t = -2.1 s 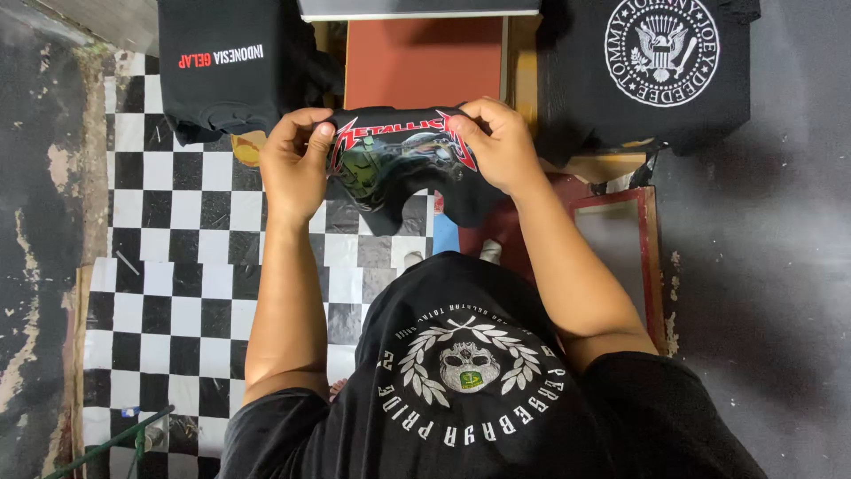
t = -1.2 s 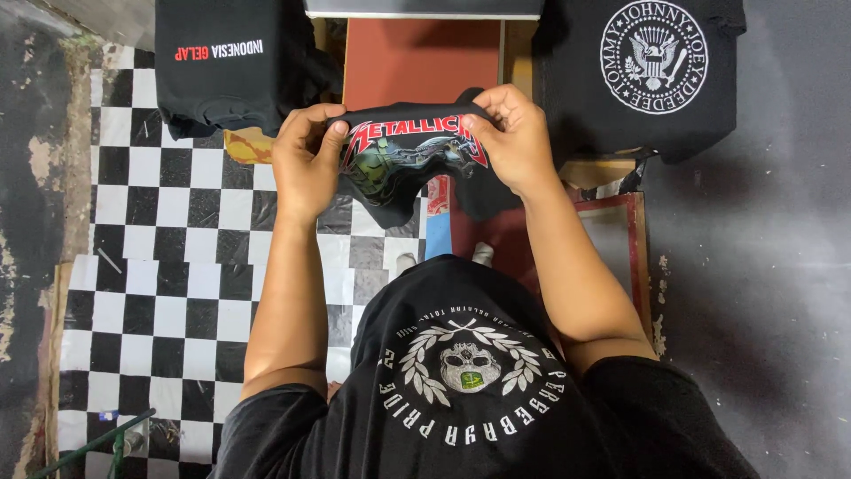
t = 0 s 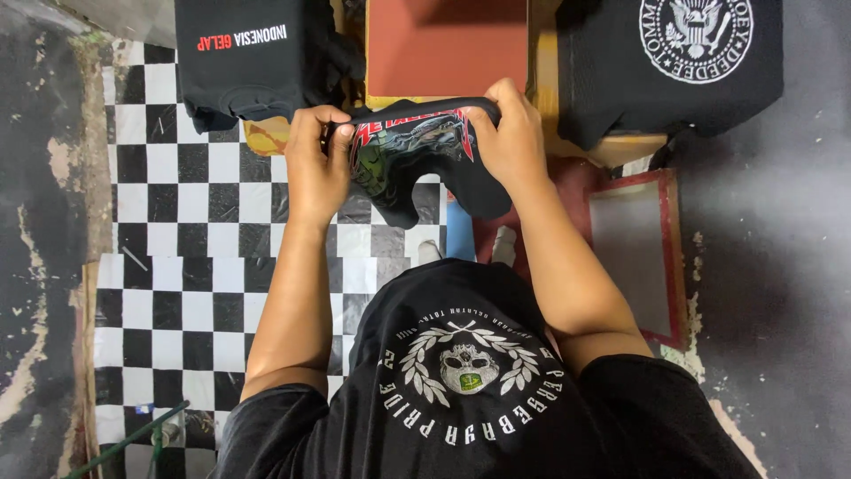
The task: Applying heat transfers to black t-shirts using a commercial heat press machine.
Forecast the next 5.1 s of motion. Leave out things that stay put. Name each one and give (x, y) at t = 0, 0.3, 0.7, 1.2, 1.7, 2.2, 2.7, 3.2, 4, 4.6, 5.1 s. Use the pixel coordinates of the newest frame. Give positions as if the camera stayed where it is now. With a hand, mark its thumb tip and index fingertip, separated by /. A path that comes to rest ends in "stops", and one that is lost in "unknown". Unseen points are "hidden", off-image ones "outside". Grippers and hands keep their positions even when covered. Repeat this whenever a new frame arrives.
black Metallica t-shirt: (415, 146) (414, 149) (416, 141) (425, 150) (424, 147) (441, 149) (446, 143) (440, 148) (451, 151) (461, 155) (465, 165)
left hand: (347, 123)/(341, 119) (351, 118)/(342, 112) (351, 116)/(350, 111) (360, 122)/(355, 119) (349, 118)/(344, 114) (367, 131)/(357, 123) (355, 117)/(362, 128) (344, 107)/(350, 115) (355, 105)/(355, 118) (381, 138)/(384, 149) (384, 136)/(401, 131)
right hand: (468, 107)/(489, 101) (475, 117)/(484, 107) (477, 125)/(494, 99) (486, 102)/(512, 103) (495, 100)/(498, 107) (527, 74)/(524, 89) (542, 75)/(541, 89) (529, 83)/(528, 95) (545, 77)/(543, 89) (553, 84)/(552, 93) (554, 87)/(556, 96)

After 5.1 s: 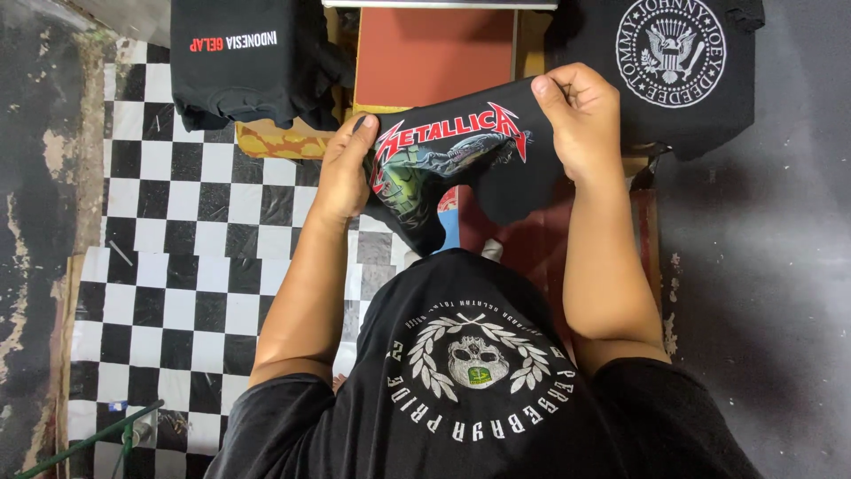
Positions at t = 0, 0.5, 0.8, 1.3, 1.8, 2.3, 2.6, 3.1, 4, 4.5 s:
black Metallica t-shirt: (449, 153) (453, 148) (449, 150) (441, 157) (437, 154) (418, 155) (405, 162) (381, 178) (403, 172) (400, 169)
left hand: (371, 121)/(388, 117) (391, 133)/(392, 130) (385, 124)/(384, 129) (379, 117)/(378, 124) (385, 120)/(387, 127) (383, 120)/(388, 139) (365, 111)/(372, 131) (365, 129)/(365, 113) (393, 134)/(412, 116) (304, 106)/(301, 105)
right hand: (537, 79)/(539, 88) (536, 78)/(537, 87) (532, 80)/(534, 91) (486, 128)/(491, 117) (498, 121)/(506, 106) (455, 146)/(458, 124) (419, 133)/(425, 135) (380, 151)/(376, 138) (433, 183)/(425, 104) (454, 157)/(456, 137)

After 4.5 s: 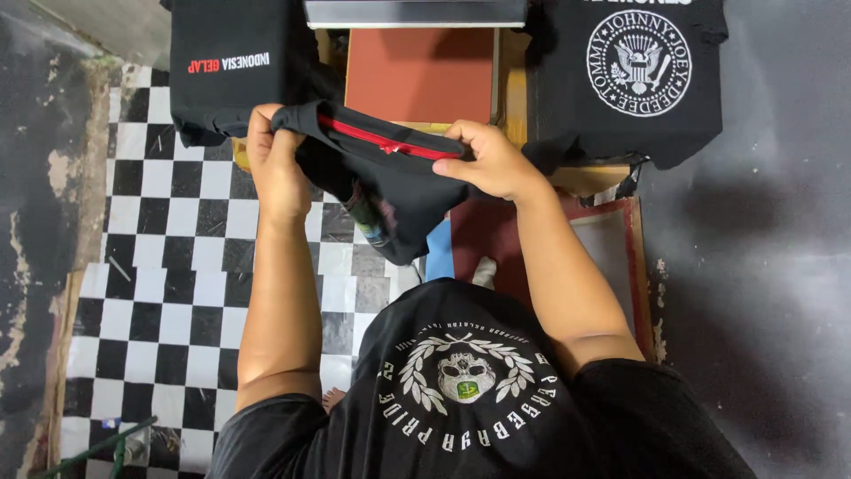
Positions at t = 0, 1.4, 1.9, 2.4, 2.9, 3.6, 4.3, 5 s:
black Metallica t-shirt: (386, 180) (380, 191) (376, 194) (402, 202) (416, 199) (392, 173) (409, 150) (398, 148)
left hand: (294, 120)/(291, 119) (340, 144)/(340, 151) (341, 142)/(340, 143) (381, 157)/(380, 155) (410, 169)/(390, 168) (352, 126)/(339, 128) (332, 141)/(328, 142) (321, 108)/(325, 105)
right hand: (437, 168)/(440, 149) (424, 159)/(410, 150) (392, 170)/(404, 163) (405, 178)/(422, 170) (408, 174)/(418, 158) (438, 179)/(458, 159) (487, 83)/(490, 84) (484, 91)/(494, 97)

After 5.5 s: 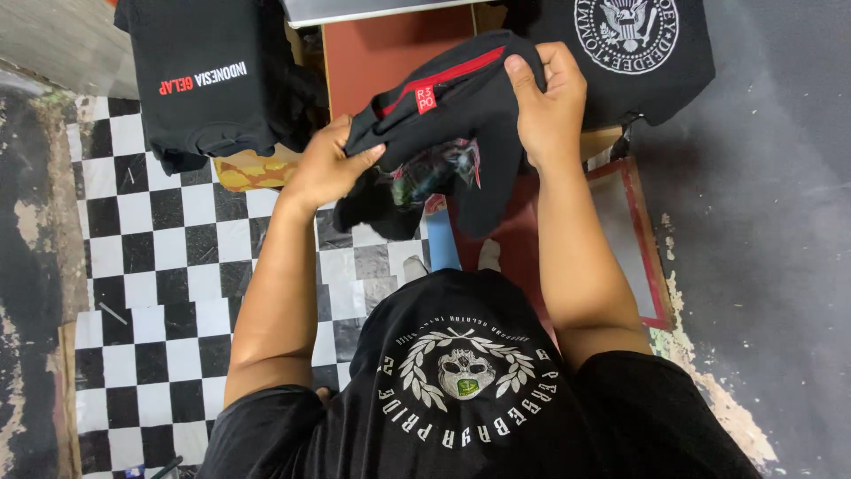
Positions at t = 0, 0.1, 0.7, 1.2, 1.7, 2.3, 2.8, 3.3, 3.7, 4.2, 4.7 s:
black Metallica t-shirt: (436, 144) (442, 143) (434, 159) (439, 154) (421, 122) (406, 117) (398, 126) (421, 156) (430, 158) (431, 172) (393, 172)
left hand: (381, 152)/(379, 138) (384, 143)/(394, 131) (391, 113)/(430, 108) (391, 98)/(374, 82) (347, 76)/(308, 57) (373, 88)/(376, 92) (382, 94)/(381, 102) (426, 132)/(417, 125) (419, 114)/(419, 114) (415, 124)/(414, 125) (377, 126)/(376, 122)
right hand: (510, 58)/(518, 63) (512, 54)/(523, 59) (467, 179)/(470, 140) (491, 149)/(490, 149) (484, 104)/(476, 98) (419, 80)/(424, 74) (422, 104)/(433, 86) (447, 124)/(465, 113) (451, 143)/(461, 125) (467, 130)/(468, 126) (429, 135)/(436, 129)

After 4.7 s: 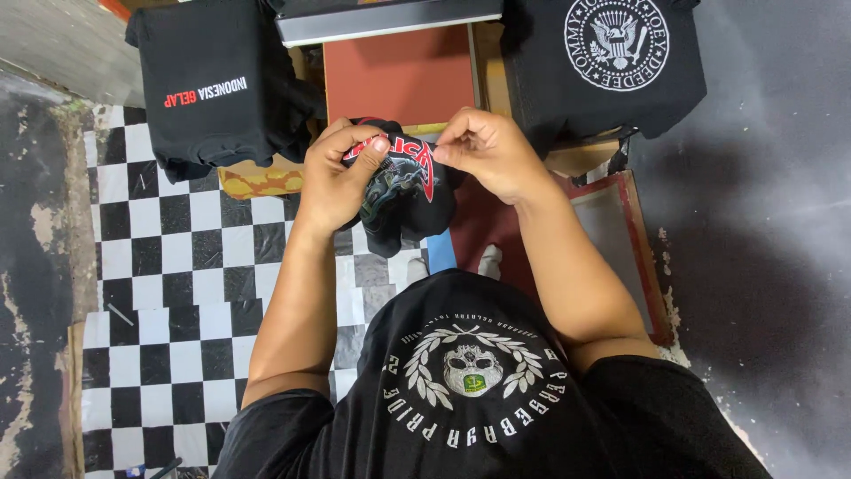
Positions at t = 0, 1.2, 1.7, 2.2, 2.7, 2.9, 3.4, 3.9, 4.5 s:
black Metallica t-shirt: (402, 186) (364, 182) (404, 174) (434, 157) (449, 147) (452, 140) (457, 150) (428, 158) (406, 136)
left hand: (387, 143)/(386, 139) (354, 147)/(343, 135) (386, 157)/(371, 146) (407, 142)/(398, 141) (423, 145)/(404, 127) (398, 126)/(400, 123) (422, 131)/(415, 126) (384, 104)/(400, 112) (330, 101)/(345, 111)
right hand: (437, 151)/(443, 145) (385, 144)/(386, 140) (420, 125)/(432, 129) (472, 103)/(474, 96) (480, 97)/(487, 90) (496, 87)/(498, 81) (498, 81)/(501, 75) (481, 109)/(486, 96) (480, 85)/(472, 87)

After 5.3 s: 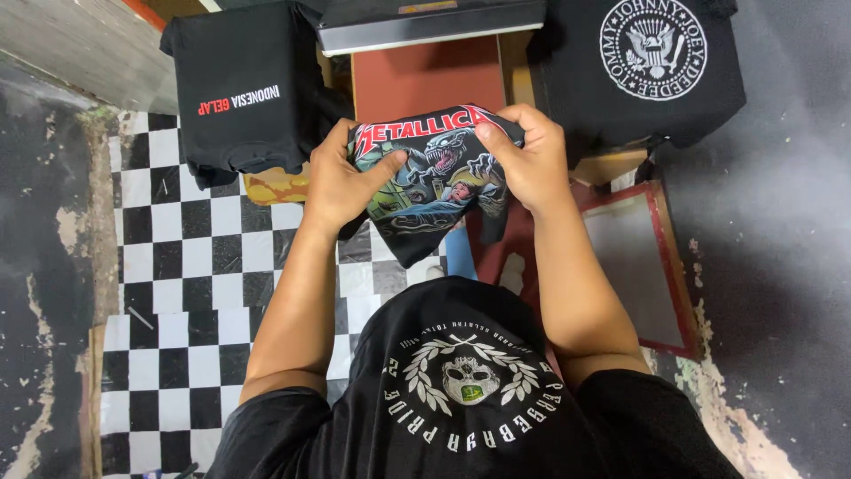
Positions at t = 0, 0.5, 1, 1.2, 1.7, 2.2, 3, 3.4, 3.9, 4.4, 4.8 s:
black Metallica t-shirt: (428, 176) (433, 174) (442, 174) (445, 178) (448, 180) (445, 175) (434, 165) (434, 164) (424, 161) (424, 160) (432, 197)
left hand: (402, 154)/(379, 136) (400, 153)/(390, 142) (394, 159)/(404, 147) (401, 175)/(409, 153) (412, 183)/(414, 157) (404, 161)/(409, 148) (369, 127)/(375, 132) (365, 127)/(372, 130) (375, 137)/(378, 127) (355, 176)/(364, 160) (413, 215)/(413, 154)
right hand: (481, 125)/(485, 129) (488, 119)/(493, 125) (506, 110)/(510, 114) (506, 114)/(510, 115) (509, 118)/(513, 119) (509, 115)/(513, 115) (499, 111)/(497, 112) (495, 112)/(493, 113) (489, 162)/(487, 164) (460, 156)/(457, 137) (425, 187)/(416, 173)

